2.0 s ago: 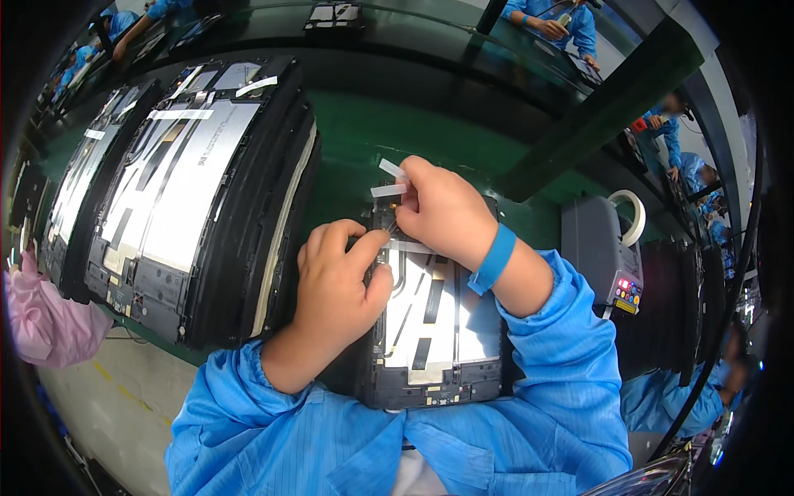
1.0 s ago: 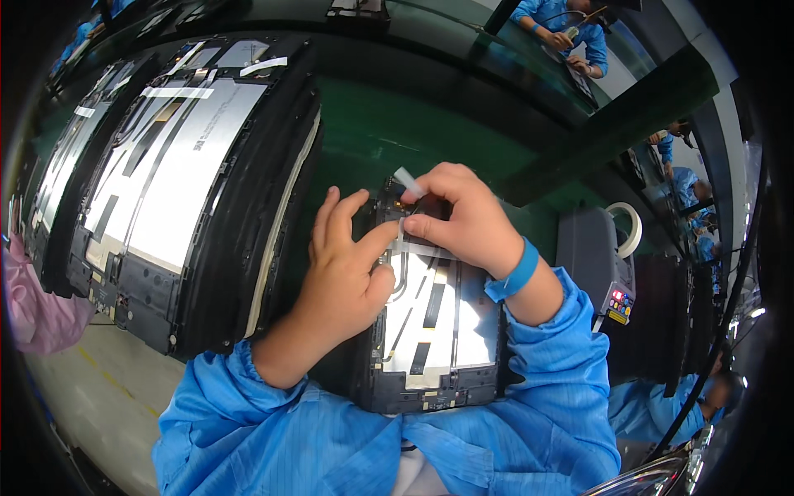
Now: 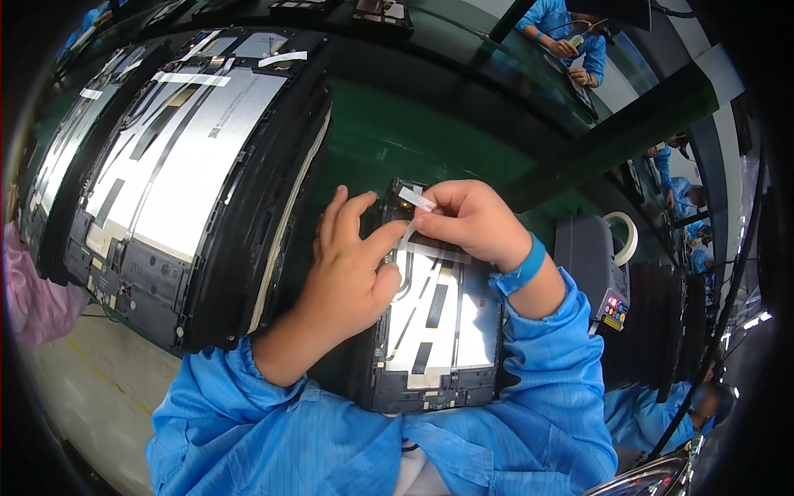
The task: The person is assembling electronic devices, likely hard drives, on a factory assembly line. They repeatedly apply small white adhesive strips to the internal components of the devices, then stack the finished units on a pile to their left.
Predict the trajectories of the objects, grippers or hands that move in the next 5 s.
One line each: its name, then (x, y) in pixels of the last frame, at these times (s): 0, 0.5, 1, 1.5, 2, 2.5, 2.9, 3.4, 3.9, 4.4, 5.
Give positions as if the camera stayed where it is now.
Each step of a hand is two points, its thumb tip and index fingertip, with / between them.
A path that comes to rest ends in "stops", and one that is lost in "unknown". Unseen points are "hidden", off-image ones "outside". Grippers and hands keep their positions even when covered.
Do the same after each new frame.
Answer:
small white adhesive strip: (408, 233) (415, 220) (415, 218) (415, 206) (416, 202) (416, 202) (416, 202) (416, 202) hidden hidden hidden
small white adhesive strip: (417, 200) (414, 188) (417, 184) (425, 196) (417, 216) (475, 328) (524, 231) (486, 189) (488, 189) (476, 188) (463, 235)
left hand: (381, 267)/(397, 228) (379, 266)/(401, 227) (379, 264)/(400, 225) (376, 264)/(396, 227) (382, 276)/(402, 225) (481, 350)/(477, 343) (490, 268)/(510, 226) (467, 259)/(482, 240) (462, 254)/(477, 233) (462, 253)/(479, 234) (466, 235)/(465, 226)
right hand: (416, 219)/(417, 221) (417, 203)/(423, 205) (418, 206)/(429, 201) (445, 233)/(428, 214) (435, 276)/(426, 228) (498, 345)/(504, 330) (548, 255)/(540, 254) (489, 224)/(497, 204) (500, 223)/(504, 204) (483, 229)/(489, 202) (486, 231)/(486, 235)

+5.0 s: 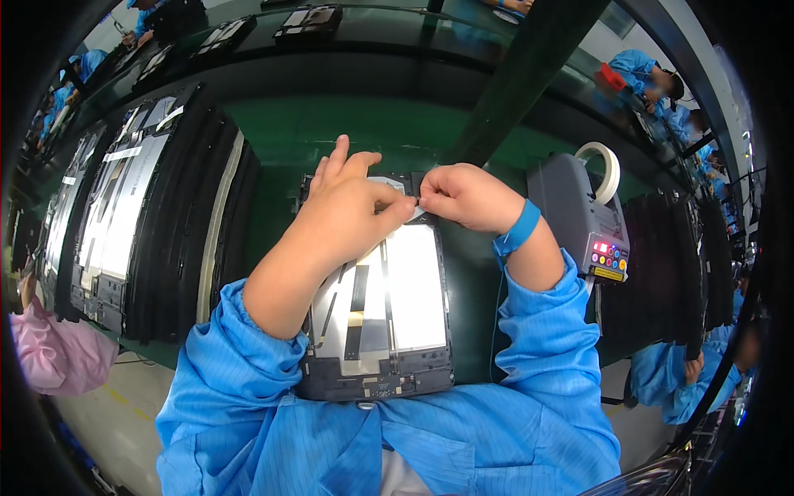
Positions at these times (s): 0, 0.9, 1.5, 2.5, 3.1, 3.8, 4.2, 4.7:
open tablet assembly with silver panel: (376, 284) (376, 284) (332, 311) (96, 206) stops
small white adhesive strip: (416, 212) (425, 196) (405, 184) (150, 102) stops
small white adhesive strip: hidden hidden hidden hidden (585, 278) (393, 299) (357, 213) (313, 217)
left hand: (398, 211)/(399, 202) (400, 218)/(405, 190) (325, 436)/(250, 311) outside (322, 356)/(329, 351) (341, 352)/(340, 345) (300, 279)/(294, 245) (311, 285)/(308, 253)
right hand: (422, 202)/(430, 206) (438, 193)/(448, 202) (443, 353)/(445, 249) (387, 373)/(379, 302) (586, 283)/(570, 284) (373, 334)/(371, 319) (348, 257)/(359, 242) (330, 251)/(325, 230)

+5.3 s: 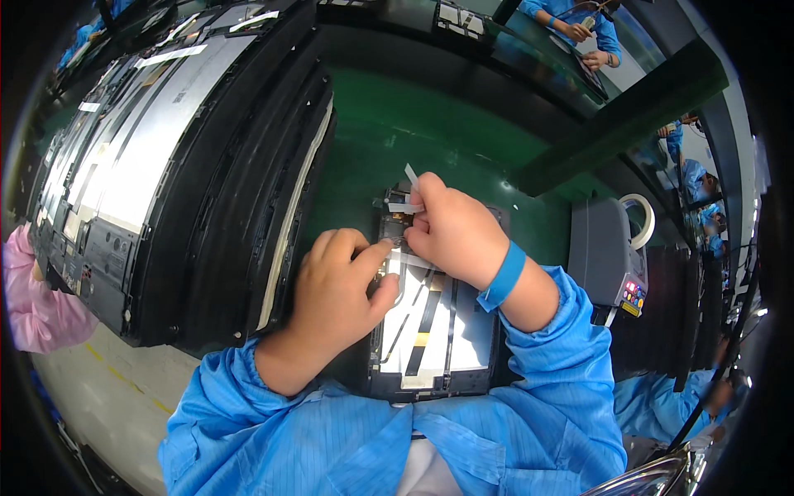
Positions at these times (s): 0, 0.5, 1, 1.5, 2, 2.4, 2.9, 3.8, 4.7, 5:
small white adhesive strip: (412, 176) (416, 176) (407, 177) (414, 192) (414, 193) (418, 196) (425, 191) (428, 211) (415, 230) (480, 221)
small white adhesive strip: (402, 208) (404, 208) (397, 208) (410, 227) (397, 236) (398, 241) (411, 218) (409, 206) (407, 213) (407, 213)
left hand: (383, 279)/(386, 243) (385, 273)/(383, 243) (382, 277)/(382, 248) (385, 273)/(396, 237) (384, 271)/(391, 237) (387, 273)/(391, 241) (388, 273)/(398, 238) (385, 271)/(399, 234) (385, 270)/(396, 230) (380, 267)/(392, 233)
right hand: (416, 229)/(421, 206) (410, 225)/(421, 204) (406, 225)/(415, 204) (425, 230)/(427, 218) (406, 229)/(411, 216) (409, 228)/(413, 226) (419, 209)/(427, 217) (438, 253)/(414, 220) (422, 281)/(412, 226) (462, 260)/(455, 250)

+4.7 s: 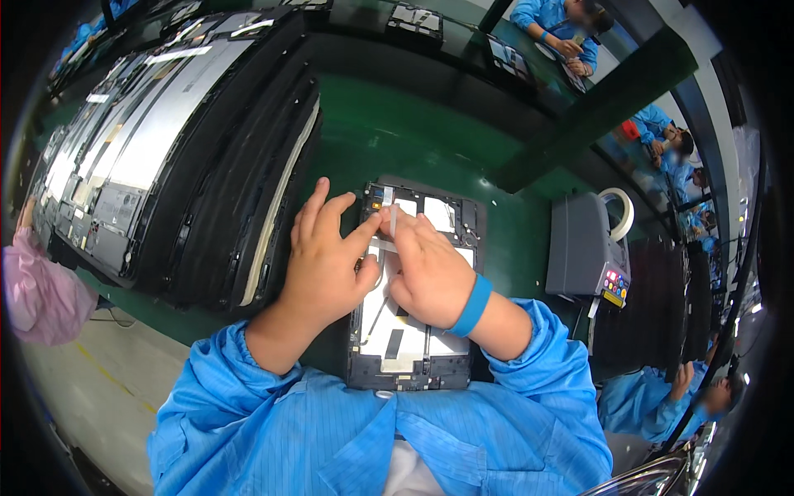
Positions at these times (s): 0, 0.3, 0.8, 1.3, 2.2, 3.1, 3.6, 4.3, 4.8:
small white adhesive strip: (393, 219) (453, 208) (453, 313) (503, 231) (472, 179) (470, 180) (471, 182) (470, 187) (465, 188)
left hand: (365, 258)/(375, 220) (361, 256)/(373, 224) (452, 325)/(440, 320) (465, 249)/(472, 212) (454, 241)/(451, 232) (441, 248)/(448, 234) stops
right hand: (401, 269)/(391, 216) (437, 245)/(431, 236) (454, 316)/(447, 307) (500, 246)/(497, 246) (457, 217)/(468, 192) (455, 226)/(462, 191) (449, 223)/(462, 194) (461, 212)/(468, 199) (458, 213)/(464, 201)

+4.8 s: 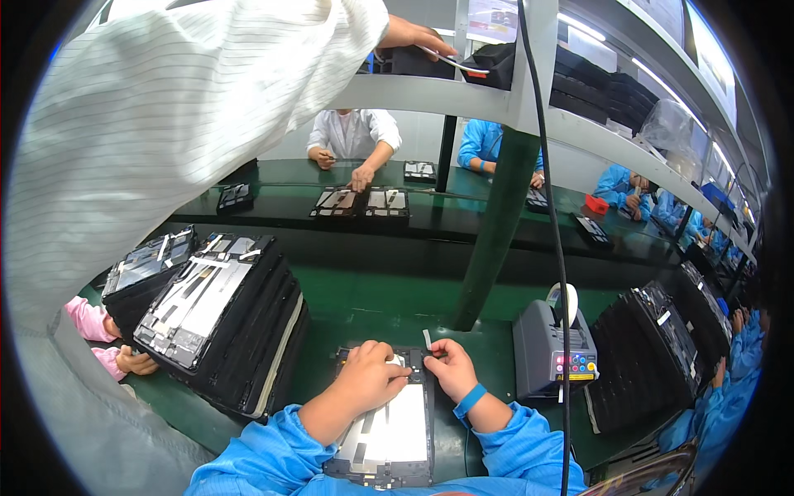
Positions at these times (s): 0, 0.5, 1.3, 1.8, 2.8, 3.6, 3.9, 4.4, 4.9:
small white adhesive strip: (427, 339) (425, 339) (448, 312) (480, 139) (470, 157) (436, 331) (437, 334) (436, 334) (417, 376)
right hand: (424, 359)/(430, 349) (422, 361)/(427, 351) (438, 339)/(447, 324) (448, 192)/(478, 151) (451, 209)/(467, 178) (418, 367)/(434, 341) (416, 367)/(434, 344) (428, 359)/(436, 345) (427, 372)/(431, 372)

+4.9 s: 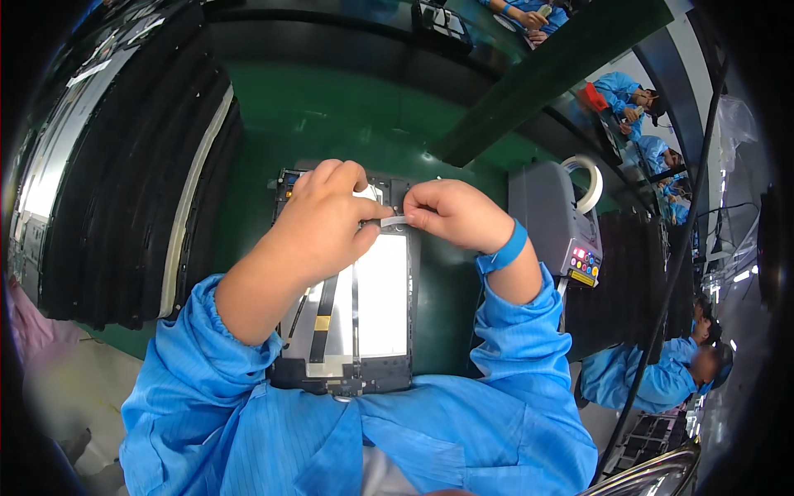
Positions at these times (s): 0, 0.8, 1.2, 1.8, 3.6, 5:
left hand: (364, 230)/(380, 213) (373, 219)/(381, 210) (373, 220)/(382, 210) (385, 217)/(384, 212) (308, 406)/(278, 287) unknown
right hand: (408, 216)/(411, 216) (405, 211)/(408, 213) (406, 215)/(414, 218) (399, 208)/(426, 207) (382, 329)/(417, 270) (38, 190)/(145, 44)

